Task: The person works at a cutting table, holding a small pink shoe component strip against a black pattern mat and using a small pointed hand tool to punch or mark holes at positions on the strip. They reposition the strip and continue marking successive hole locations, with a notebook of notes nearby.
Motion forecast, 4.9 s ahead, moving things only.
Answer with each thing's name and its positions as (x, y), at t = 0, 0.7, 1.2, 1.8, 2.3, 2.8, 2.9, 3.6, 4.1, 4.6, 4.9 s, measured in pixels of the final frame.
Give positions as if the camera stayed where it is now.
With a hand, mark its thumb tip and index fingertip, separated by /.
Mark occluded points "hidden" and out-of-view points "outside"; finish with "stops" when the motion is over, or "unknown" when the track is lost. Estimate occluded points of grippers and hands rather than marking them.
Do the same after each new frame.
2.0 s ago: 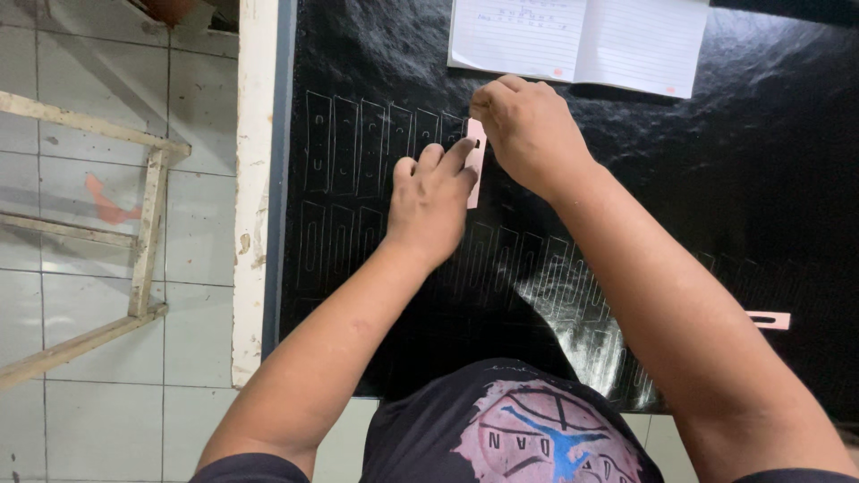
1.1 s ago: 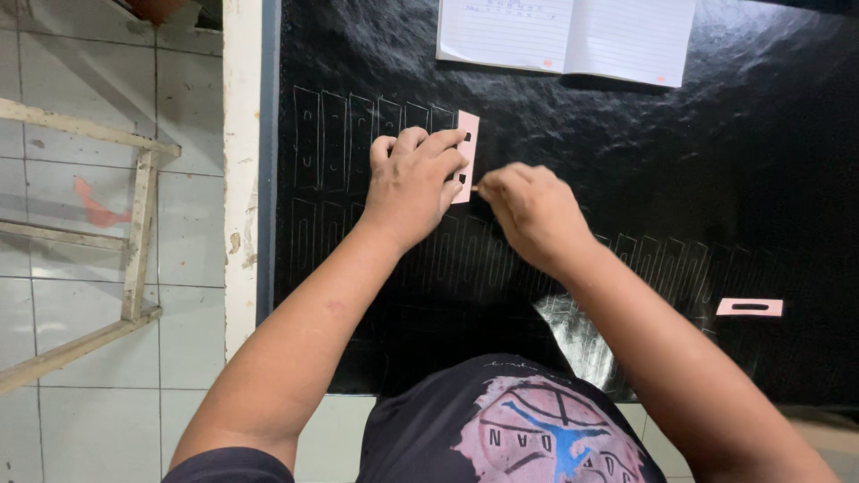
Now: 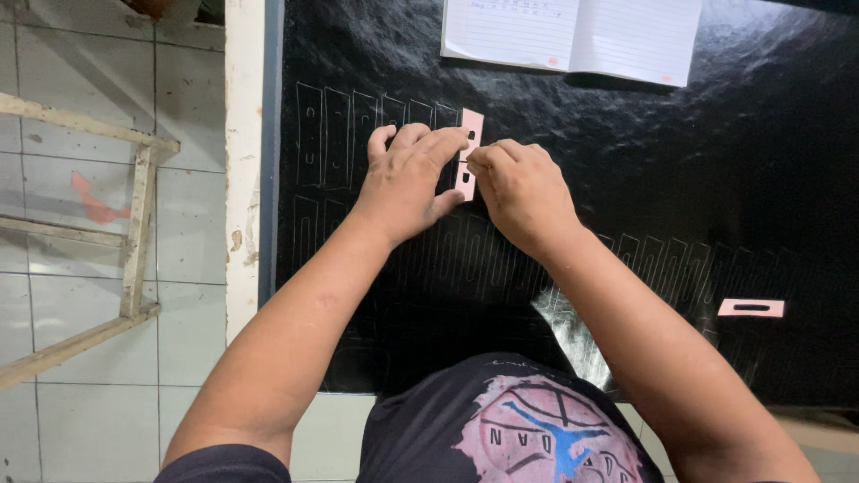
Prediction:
pink template strip with two small holes: (468, 154) (468, 154) (468, 155) (467, 156) (470, 156) (471, 157) (481, 160) (493, 162) stops
thin brass marking pen: (466, 161) (475, 160) (478, 162) (477, 160) (477, 132) (519, 162) (523, 162) (508, 184) (507, 184) (514, 165) (499, 152)
left hand: (460, 200)/(465, 143) (455, 196)/(458, 173) (455, 197)/(457, 173) (456, 196)/(457, 171) (455, 197)/(457, 173) (460, 204)/(473, 150) (471, 208)/(484, 151) (480, 194)/(492, 162) (474, 188)/(491, 164) (481, 201)/(488, 176) (486, 199)/(487, 182)
right hand: (476, 171)/(477, 164) (479, 163)/(477, 154) (483, 169)/(482, 159) (482, 163)/(483, 156) (479, 128)/(481, 119) (528, 151)/(511, 141) (526, 171)/(513, 154) (492, 210)/(503, 157) (493, 208)/(504, 157) (511, 177)/(512, 155) (509, 143)/(508, 138)

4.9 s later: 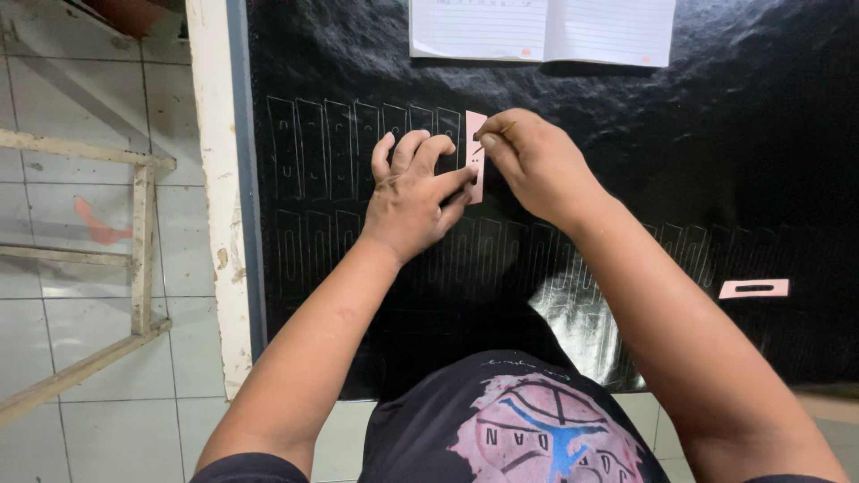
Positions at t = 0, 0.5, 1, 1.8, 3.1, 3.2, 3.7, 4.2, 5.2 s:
thin brass marking pen: (479, 149) (469, 109) (492, 115) (477, 207) (482, 180) (485, 182) (489, 136) (487, 133) (485, 159)
left hand: (471, 197)/(471, 180) (469, 197)/(469, 180) (470, 197)/(472, 174) (457, 192)/(470, 182) (470, 200)/(470, 140) (471, 200)/(471, 155) (468, 200)/(471, 170) (468, 200)/(470, 173) (461, 200)/(470, 163)
right hand: (488, 140)/(488, 134) (465, 104)/(465, 100) (493, 112)/(494, 106) (487, 217)/(483, 206) (490, 185)/(489, 176) (490, 188)/(490, 178) (499, 136)/(498, 131) (493, 137)/(494, 129) (497, 166)/(493, 158)

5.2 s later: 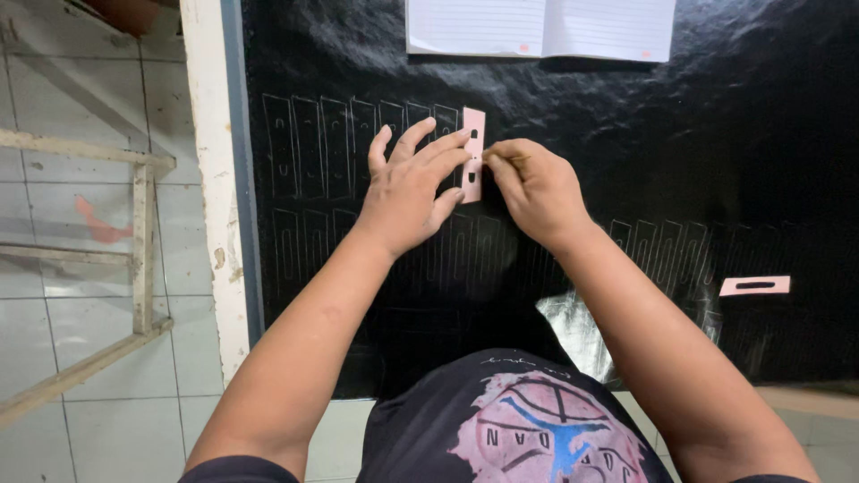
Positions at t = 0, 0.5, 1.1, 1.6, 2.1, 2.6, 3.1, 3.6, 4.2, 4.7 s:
pink template strip with two small holes: (472, 156) (495, 157) stops
thin brass marking pen: (483, 156) (516, 183) (512, 188) (510, 191) (516, 177) (494, 150) (493, 144) (495, 108) (517, 116) (511, 172)
left hand: (459, 197)/(468, 160) (480, 200)/(490, 157) (484, 196)/(490, 167) (486, 197)/(493, 162) (484, 198)/(492, 165) (485, 200)/(491, 178) stops
right hand: (495, 163)/(491, 155) (512, 200)/(513, 164) (503, 207)/(508, 164) (500, 205)/(506, 167) (514, 188)/(513, 163) (499, 144)/(505, 140) (496, 128)/(503, 125) (496, 104)/(498, 97) (520, 112)/(522, 106) (516, 175)/(521, 169)

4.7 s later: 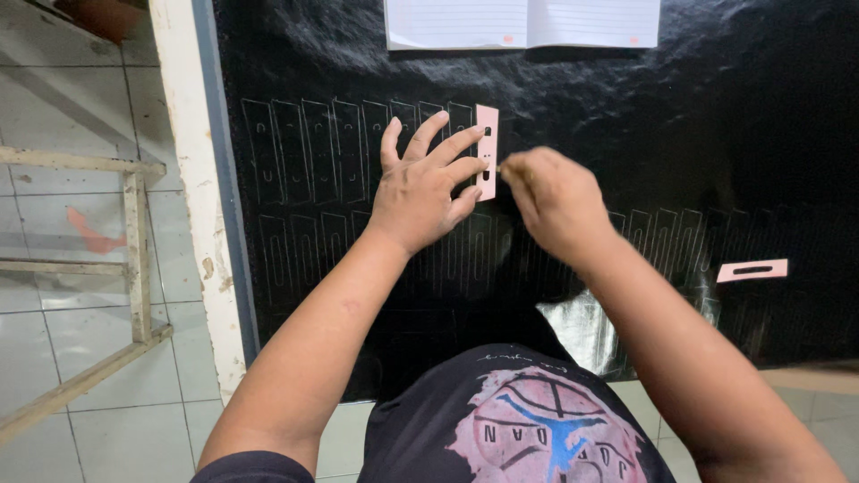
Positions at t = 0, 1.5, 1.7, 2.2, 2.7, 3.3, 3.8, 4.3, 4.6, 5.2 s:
pink template strip with two small holes: (487, 153) (487, 153) (487, 153) (486, 153) (486, 153) (486, 153) (485, 154) (497, 155) (509, 156) (510, 156)
thin brass marking pen: (501, 168) (496, 134) (512, 132) (499, 130) (496, 177) (507, 159) (493, 158) (534, 182) stops
left hand: (477, 193)/(483, 169) (484, 196)/(478, 128) (477, 200)/(479, 159) (479, 201)/(480, 162) (476, 202)/(478, 163) (480, 199)/(481, 163) (474, 198)/(480, 161) (487, 202)/(497, 146) (497, 198)/(505, 156) (500, 190)/(505, 161)
right hand: (505, 171)/(510, 164) (500, 138)/(504, 131) (509, 132)/(514, 126) (505, 132)/(508, 127) (502, 180)/(504, 173) (508, 162)/(511, 156) (502, 163)/(502, 157) (532, 192)/(527, 162) (518, 202)/(521, 162) (516, 203)/(523, 159)

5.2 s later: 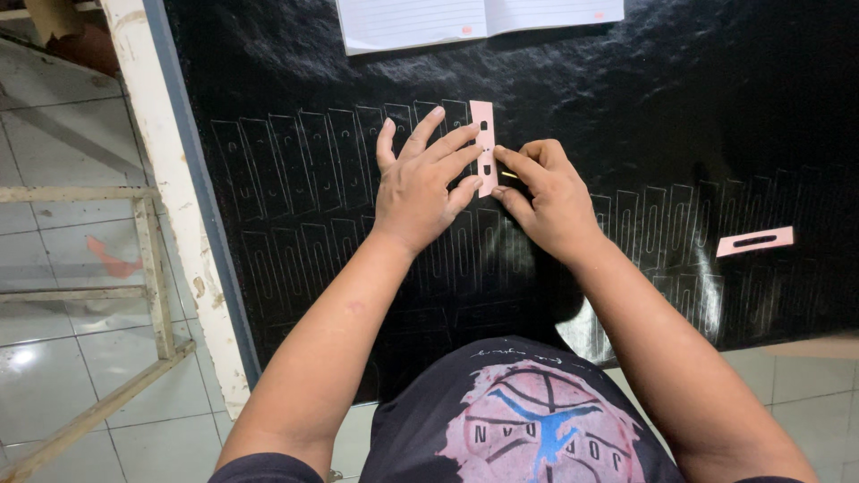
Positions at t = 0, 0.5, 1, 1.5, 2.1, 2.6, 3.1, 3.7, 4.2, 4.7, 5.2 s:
thin brass marking pen: (509, 174) (508, 180) (498, 127) (477, 108) (500, 101) (505, 188) (490, 198) (486, 146) (498, 150) (508, 129) (497, 126)
left hand: (479, 183)/(481, 153) (484, 189)/(483, 150) (481, 191)/(484, 163) (482, 189)/(482, 166) (483, 188)/(484, 163) (482, 188)/(484, 164) (471, 182)/(484, 163) (489, 188)/(478, 129) (485, 190)/(477, 127) (482, 192)/(478, 158) (481, 191)/(479, 159)
right hand: (497, 194)/(499, 150) (494, 194)/(498, 151) (502, 133)/(504, 123) (482, 118)/(483, 109) (505, 100)/(508, 92) (513, 195)/(515, 188) (498, 207)/(498, 197) (495, 156)/(495, 146) (503, 155)/(506, 150) (507, 134)/(510, 126) (501, 129)/(504, 125)

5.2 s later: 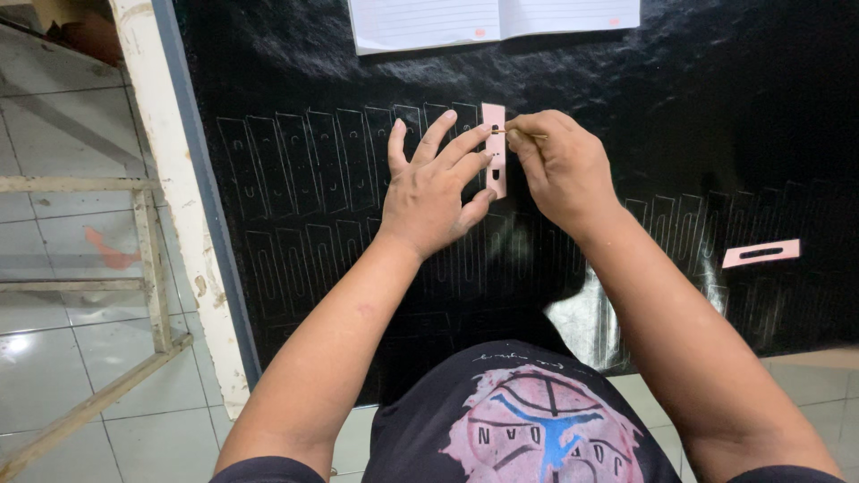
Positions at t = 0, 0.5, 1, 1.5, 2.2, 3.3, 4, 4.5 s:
pink template strip with two small holes: (495, 152) (494, 151) (494, 151) (493, 153) (493, 153) (523, 150) stops
thin brass marking pen: (507, 130) (506, 174) (559, 202) (600, 265) (607, 259) hidden hidden hidden
left hand: (488, 195)/(487, 163) (487, 196)/(486, 161) (486, 193)/(482, 150) (454, 268)/(452, 221) (442, 237)/(440, 216) (509, 186)/(507, 128) stops
right hand: (511, 134)/(515, 129) (511, 175)/(514, 170) (562, 204)/(559, 200) (607, 270)/(602, 246) (604, 262)/(600, 241) (527, 199)/(532, 149) stops

